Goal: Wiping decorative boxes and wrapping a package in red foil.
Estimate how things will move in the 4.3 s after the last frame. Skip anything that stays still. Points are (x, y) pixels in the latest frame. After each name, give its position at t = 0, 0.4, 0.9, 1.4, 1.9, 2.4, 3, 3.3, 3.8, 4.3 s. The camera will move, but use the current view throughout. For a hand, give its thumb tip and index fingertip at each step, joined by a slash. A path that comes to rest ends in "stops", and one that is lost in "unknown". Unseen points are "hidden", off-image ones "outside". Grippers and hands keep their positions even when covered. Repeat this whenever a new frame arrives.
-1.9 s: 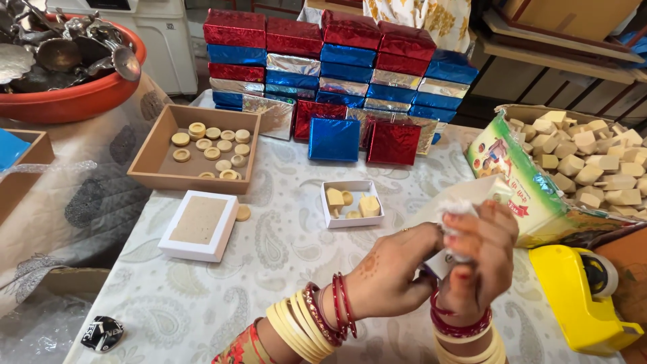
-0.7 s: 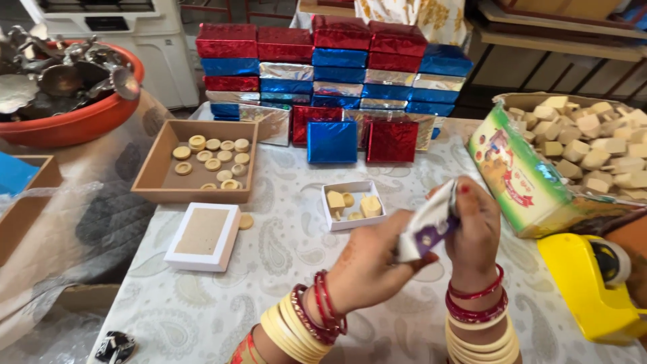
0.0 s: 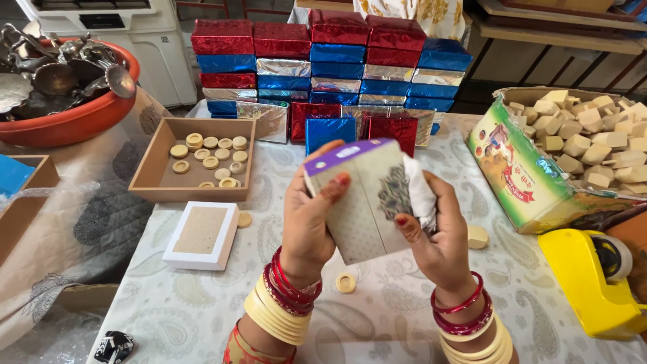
cream patterned box lid with purple sides: (362, 200) (333, 165) (388, 179) (381, 166) (423, 192) (404, 192) (376, 154) (414, 207) (411, 185) (389, 203)
small white wiping cloth: (420, 192) (421, 208) (377, 205) (407, 199) (446, 196) (462, 176) (397, 211) (473, 183) (462, 210) (365, 235)
left hand: (350, 180)/(345, 147) (298, 161)/(282, 134) (333, 172)/(363, 154) (342, 195)/(354, 174) (407, 231)/(419, 204) (354, 207)/(369, 181) (332, 197)/(337, 168) (356, 205)/(367, 179) (330, 231)/(257, 196) (322, 182)/(390, 152)
right hand: (402, 221)/(421, 174) (416, 206)/(423, 196) (373, 229)/(368, 216) (408, 202)/(417, 187) (445, 196)/(457, 192) (452, 191)/(458, 178) (407, 227)/(400, 227) (471, 191)/(481, 171) (418, 218)/(454, 197) (379, 235)/(369, 229)

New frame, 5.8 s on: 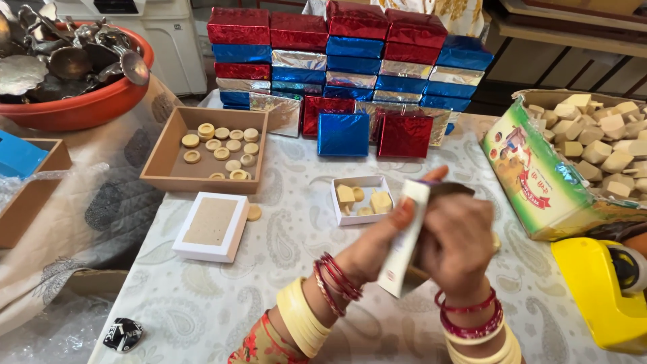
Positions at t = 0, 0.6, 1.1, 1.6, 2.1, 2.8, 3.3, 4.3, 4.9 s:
cream patterned box lid with purple sides: (420, 233) (406, 217) (407, 205) (381, 202) (407, 197) (451, 206) (412, 181) (378, 163) (366, 191)
small white wiping cloth: hidden hidden hidden (489, 230) (460, 184) (503, 196) (431, 199) (427, 217) (411, 228)
left hand: (399, 195)/(446, 171) (354, 200)/(407, 149) (404, 227)/(406, 143) (332, 189)/(386, 133) (347, 174)/(407, 168) (430, 256)/(428, 258) (370, 215)/(389, 175) (359, 162)/(348, 143) (344, 181)/(331, 167)
right hand: (425, 214)/(426, 215) (391, 261)/(390, 255) (416, 225)/(415, 214) (514, 215)/(512, 200) (414, 206)/(423, 197) (497, 183)/(502, 176) (424, 211)/(430, 207) (426, 167)/(418, 154) (391, 188)/(393, 184)

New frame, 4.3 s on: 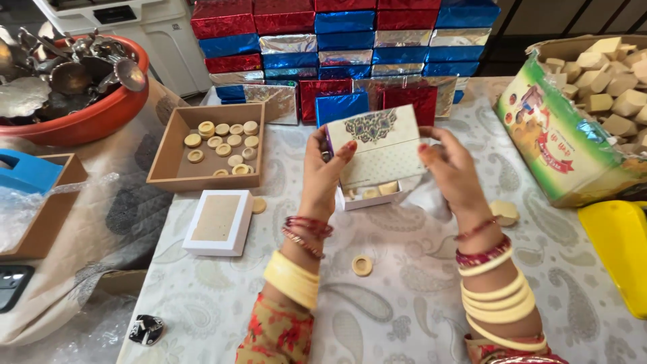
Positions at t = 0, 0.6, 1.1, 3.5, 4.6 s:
cream patterned box lid with purple sides: (374, 145) (370, 175) (373, 175) (348, 157) (348, 157)
small white wiping cloth: (430, 197) (417, 214) stops
left hand: (352, 146)/(340, 127) (347, 166)/(333, 153) (350, 169)/(343, 156) (352, 201)/(352, 193) outside
right hand: (423, 143)/(416, 131) (395, 168)/(398, 164) (391, 172)/(399, 165) unknown

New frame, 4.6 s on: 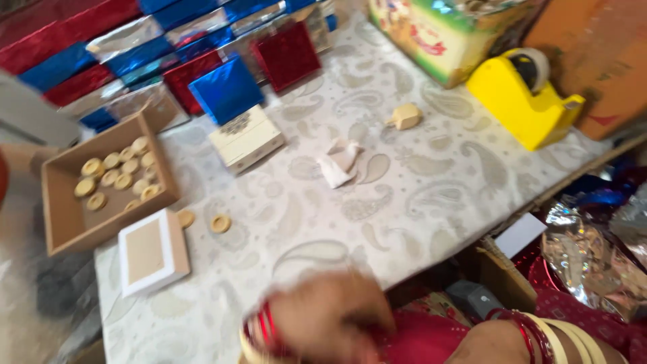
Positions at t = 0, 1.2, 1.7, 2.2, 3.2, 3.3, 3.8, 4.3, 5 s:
cream patterned box lid with purple sides: (247, 139) (247, 139) (247, 139) (247, 139) (234, 139) (234, 138) (261, 133) (282, 190) (289, 221)
white cardboard box base: hidden hidden hidden hidden hidden hidden hidden (280, 175) (285, 201)
red and silver foil sheet: (586, 263) (586, 263) (628, 142) (328, 199) (303, 233) (298, 231) (305, 227) (297, 239) (305, 234)

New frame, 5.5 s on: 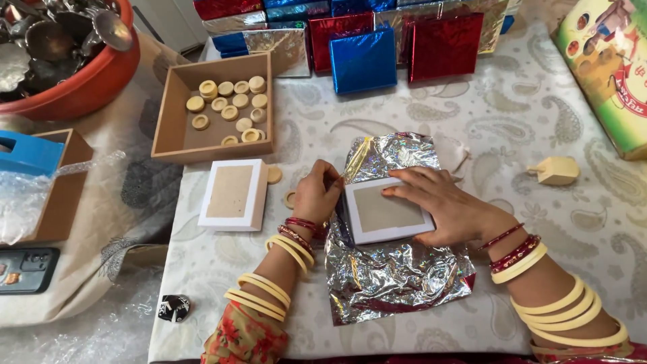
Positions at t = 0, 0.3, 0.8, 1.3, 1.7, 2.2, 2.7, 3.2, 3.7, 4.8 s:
white cardboard box base: (388, 210) (387, 210) (383, 211) (377, 213) (369, 216) (374, 213) (374, 213) (370, 214) (376, 213) hidden
red and silver foil sheet: (396, 248) (397, 250) (394, 253) (384, 240) (376, 240) (363, 237) (362, 234) (361, 232) (356, 231) (362, 196)
left hand: (340, 181)/(333, 176) (349, 182)/(343, 167) (341, 180)/(330, 174) (340, 204)/(352, 198) (349, 236)/(351, 195) (348, 221)/(350, 214) (347, 221)/(350, 213) (345, 217)/(352, 209) (347, 219)/(353, 213) (339, 199)/(341, 184)
right hand: (418, 240)/(382, 192) (416, 240)/(380, 194) (413, 241)/(378, 193) (393, 225)/(395, 169) (387, 233)/(372, 189) (375, 227)/(373, 195) (377, 225)/(375, 199) (377, 225)/(377, 204) (371, 298)/(364, 263) (395, 204)/(386, 170)

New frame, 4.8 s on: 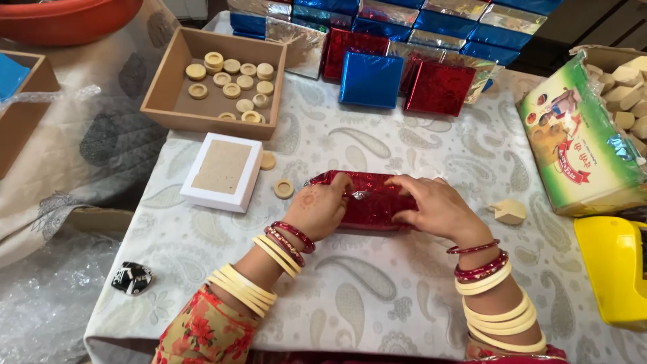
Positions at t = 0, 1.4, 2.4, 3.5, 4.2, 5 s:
left hand: (342, 200)/(345, 186) (340, 190)/(341, 172) (304, 167)/(308, 147) (368, 224)/(372, 204) (374, 232)/(371, 209) (366, 232)/(374, 207)
right hand: (393, 214)/(391, 181) (398, 211)/(398, 175) (375, 193)/(379, 190) (383, 184)/(385, 174) (421, 202)/(425, 205) (495, 197)/(496, 197)

